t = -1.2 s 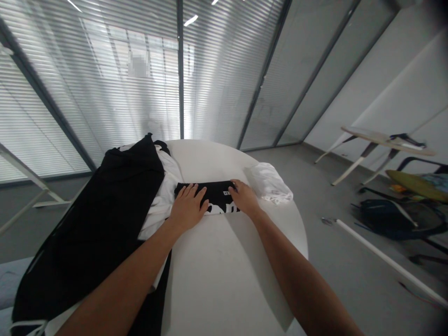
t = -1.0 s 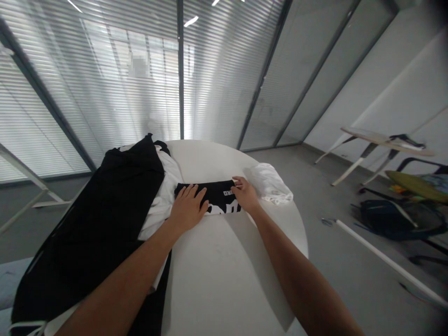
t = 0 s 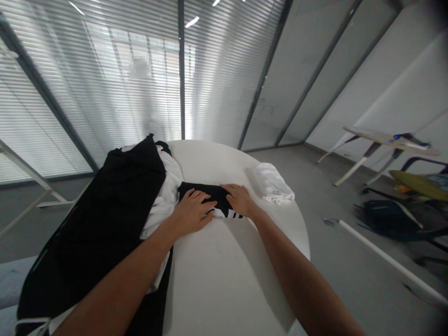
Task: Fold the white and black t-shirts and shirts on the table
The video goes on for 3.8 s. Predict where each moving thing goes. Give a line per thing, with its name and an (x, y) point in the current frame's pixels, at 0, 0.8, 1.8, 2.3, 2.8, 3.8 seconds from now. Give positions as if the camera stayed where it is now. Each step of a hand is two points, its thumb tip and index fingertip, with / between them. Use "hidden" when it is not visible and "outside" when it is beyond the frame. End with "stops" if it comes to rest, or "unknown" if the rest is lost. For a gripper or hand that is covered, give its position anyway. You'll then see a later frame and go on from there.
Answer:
folded black t-shirt with white print: (212, 199) (216, 208) (219, 203) (279, 156) (276, 180) (279, 182)
left hand: (213, 211)/(218, 204) (203, 200)/(204, 188) (196, 196)/(195, 182) (195, 201)/(196, 194) stops
right hand: (229, 195)/(221, 185) (221, 193)/(225, 198) (225, 190)/(225, 185) (289, 152)/(292, 151) (284, 178)/(286, 176) (218, 194)/(219, 184)

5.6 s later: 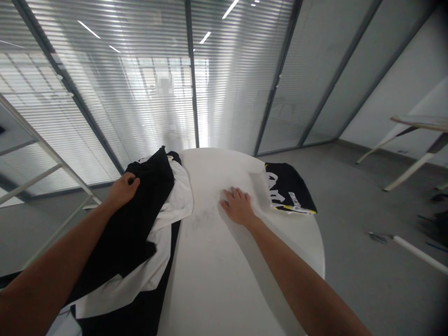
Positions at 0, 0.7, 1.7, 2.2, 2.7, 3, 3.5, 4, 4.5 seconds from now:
black Nike t-shirt: (126, 224) (132, 214) (146, 229) (153, 226) (163, 228) (166, 235) (190, 242) (189, 240) (186, 238)
left hand: (139, 179)/(136, 181) (203, 173)/(204, 174) (172, 211)/(162, 210) (225, 248)/(227, 250) (190, 281)/(187, 273) (215, 307)/(220, 306) (186, 191)/(184, 195) (187, 189)/(185, 189) (187, 189)/(184, 188)
right hand: (222, 201)/(224, 191) (222, 201)/(224, 193) (212, 212)/(211, 208) (230, 198)/(229, 200) (221, 212)/(219, 201) (239, 210)/(230, 201) (241, 198)/(240, 197) (224, 200)/(218, 194) (206, 185)/(208, 188)

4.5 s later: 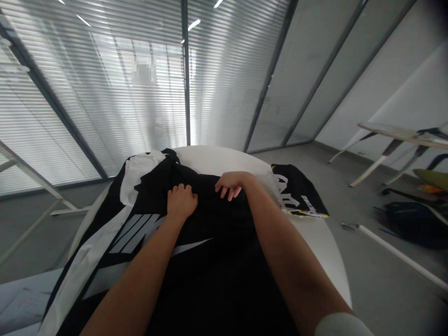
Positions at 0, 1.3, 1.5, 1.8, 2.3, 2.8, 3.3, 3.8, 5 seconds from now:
black Nike t-shirt: (197, 254) (197, 246) stops
left hand: (193, 194)/(189, 193) (193, 194)/(190, 194) (187, 191)/(182, 191) (175, 186)/(167, 185) (176, 182)/(173, 174) (185, 190)/(182, 181) stops
right hand: (215, 190)/(215, 193) (216, 179)/(215, 176) (231, 171)/(234, 166) (224, 167)/(222, 165) (206, 180)/(205, 175) (216, 177)/(211, 169) (246, 176)/(253, 176) (242, 176)/(246, 173) (238, 166)/(235, 166)

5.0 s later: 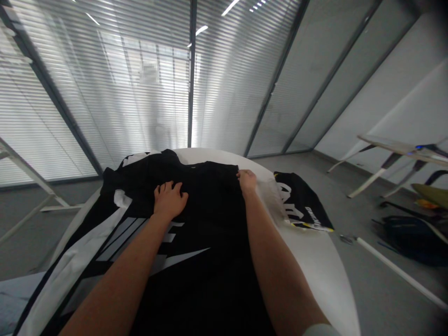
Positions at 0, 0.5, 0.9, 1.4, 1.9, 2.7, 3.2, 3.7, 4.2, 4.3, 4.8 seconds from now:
black Nike t-shirt: (189, 253) (190, 253) (190, 253) (190, 253) (190, 253) (189, 253) (187, 254) (180, 253) (180, 253) (180, 253) (184, 254)
left hand: (184, 193)/(182, 183) (184, 192)/(181, 184) (184, 192)/(181, 183) (184, 192)/(181, 183) (184, 192)/(181, 184) (184, 192)/(181, 184) (181, 190)/(181, 183) (117, 180)/(111, 184) (122, 179)/(109, 177) (122, 178)/(111, 175) (146, 173)/(147, 167)
right hand: (240, 171)/(236, 171) (222, 182)/(228, 177) (234, 185)/(229, 180) (221, 176)/(224, 171) (226, 177)/(225, 171) (223, 180)/(229, 174) stops

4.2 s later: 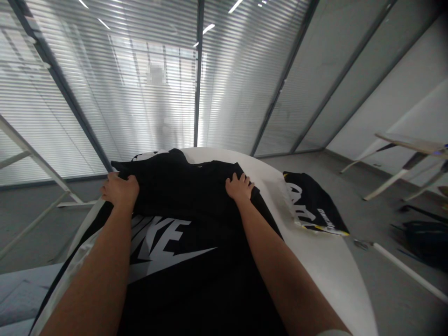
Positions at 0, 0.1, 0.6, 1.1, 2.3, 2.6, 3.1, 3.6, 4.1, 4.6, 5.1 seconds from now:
black Nike t-shirt: (187, 251) (187, 251) (191, 252) (194, 252) (191, 243) (192, 242) (194, 249) (195, 250) stops
left hand: (131, 178)/(119, 175) (132, 176)/(121, 173) (154, 171)/(155, 166) (174, 177)/(174, 170) (180, 168)/(174, 161) (177, 167)/(172, 158) (192, 192)/(188, 180) stops

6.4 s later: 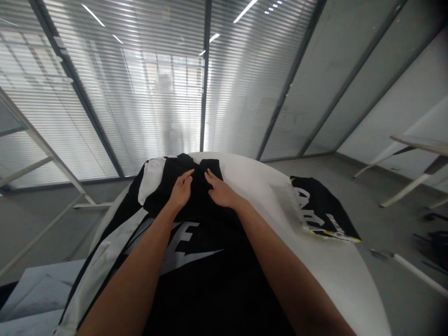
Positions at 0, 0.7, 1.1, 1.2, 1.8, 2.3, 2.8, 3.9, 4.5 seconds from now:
left hand: (190, 177)/(194, 171) (171, 180)/(175, 181) unknown
right hand: (213, 191)/(205, 171) (214, 180)/(212, 165) (178, 171)/(180, 154) (157, 187)/(160, 171) (164, 178)/(168, 165) (159, 179)/(154, 178) unknown

